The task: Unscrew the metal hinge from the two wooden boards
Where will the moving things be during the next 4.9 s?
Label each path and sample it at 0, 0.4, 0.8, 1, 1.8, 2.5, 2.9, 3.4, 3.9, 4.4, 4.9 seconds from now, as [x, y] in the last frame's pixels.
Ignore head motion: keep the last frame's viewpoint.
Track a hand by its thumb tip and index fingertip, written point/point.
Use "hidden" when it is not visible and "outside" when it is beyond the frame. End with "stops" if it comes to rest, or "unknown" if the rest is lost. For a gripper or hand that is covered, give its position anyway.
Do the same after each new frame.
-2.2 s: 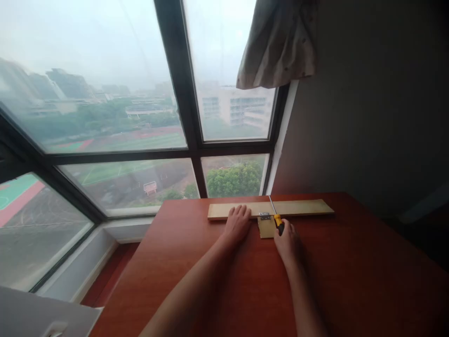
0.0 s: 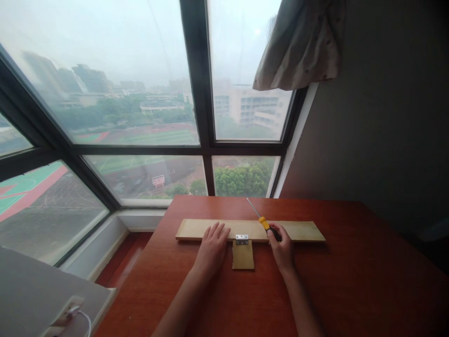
yellow and black screwdriver: [264, 223] [270, 231] [269, 242] [269, 245] [267, 248] [252, 239] [244, 228] [243, 228] [243, 229] stops
left hand: [221, 242]/[231, 231] [235, 257]/[230, 246] [240, 251]/[237, 245] [243, 252]/[237, 244] [246, 258]/[241, 242] [247, 261]/[242, 244] stops
right hand: [270, 230]/[269, 225] [277, 239]/[277, 233] [279, 248]/[277, 243] [281, 249]/[279, 243] [278, 250]/[276, 246] [252, 233]/[256, 232] [236, 213]/[245, 210] [237, 218]/[240, 210] [239, 221]/[240, 214] [247, 223]/[244, 209] [248, 229]/[243, 216]

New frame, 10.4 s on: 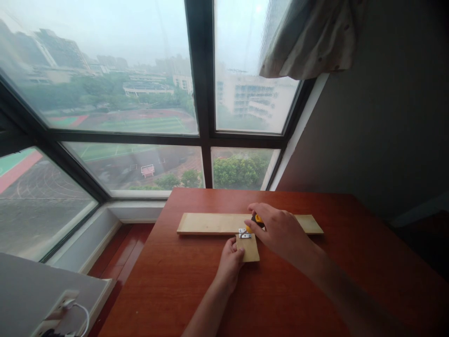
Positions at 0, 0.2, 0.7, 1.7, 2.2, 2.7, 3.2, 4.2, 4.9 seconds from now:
right hand: [251, 220]/[249, 211] [256, 225]/[247, 211] [257, 228]/[246, 210] [250, 221]/[248, 207] [252, 226]/[247, 209] [255, 224]/[248, 211] stops

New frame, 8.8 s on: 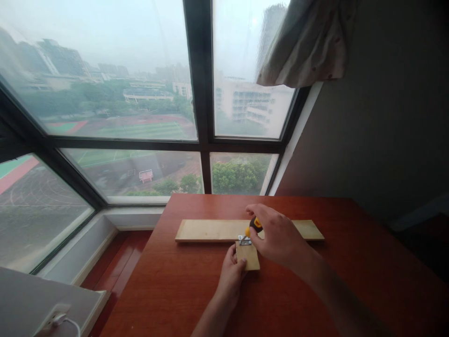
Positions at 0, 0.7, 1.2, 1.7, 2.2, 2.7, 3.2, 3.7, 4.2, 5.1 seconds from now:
yellow and black screwdriver: [250, 230] [252, 226] [250, 225] [251, 226] [251, 225] [247, 222] [244, 222] [246, 227] stops
right hand: [253, 226]/[246, 211] [249, 223]/[248, 210] [247, 223]/[245, 209] [249, 224]/[245, 209] [248, 223]/[245, 207] [240, 220]/[240, 207] [242, 216]/[243, 215] [249, 225]/[240, 212] [245, 224]/[240, 213] [246, 218]/[248, 212]

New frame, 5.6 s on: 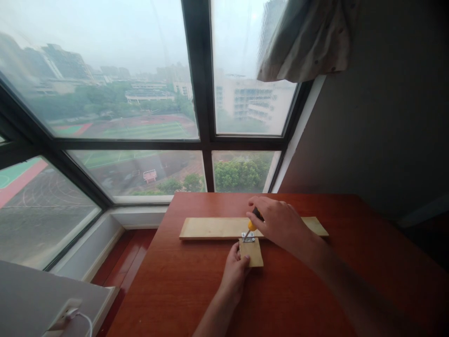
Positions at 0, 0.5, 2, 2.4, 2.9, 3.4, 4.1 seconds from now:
right hand: [253, 212]/[250, 207] [254, 216]/[256, 216] [260, 221]/[252, 207] [255, 218]/[254, 209] [257, 218]/[253, 211] [260, 221]/[255, 210] [263, 231]/[252, 213]

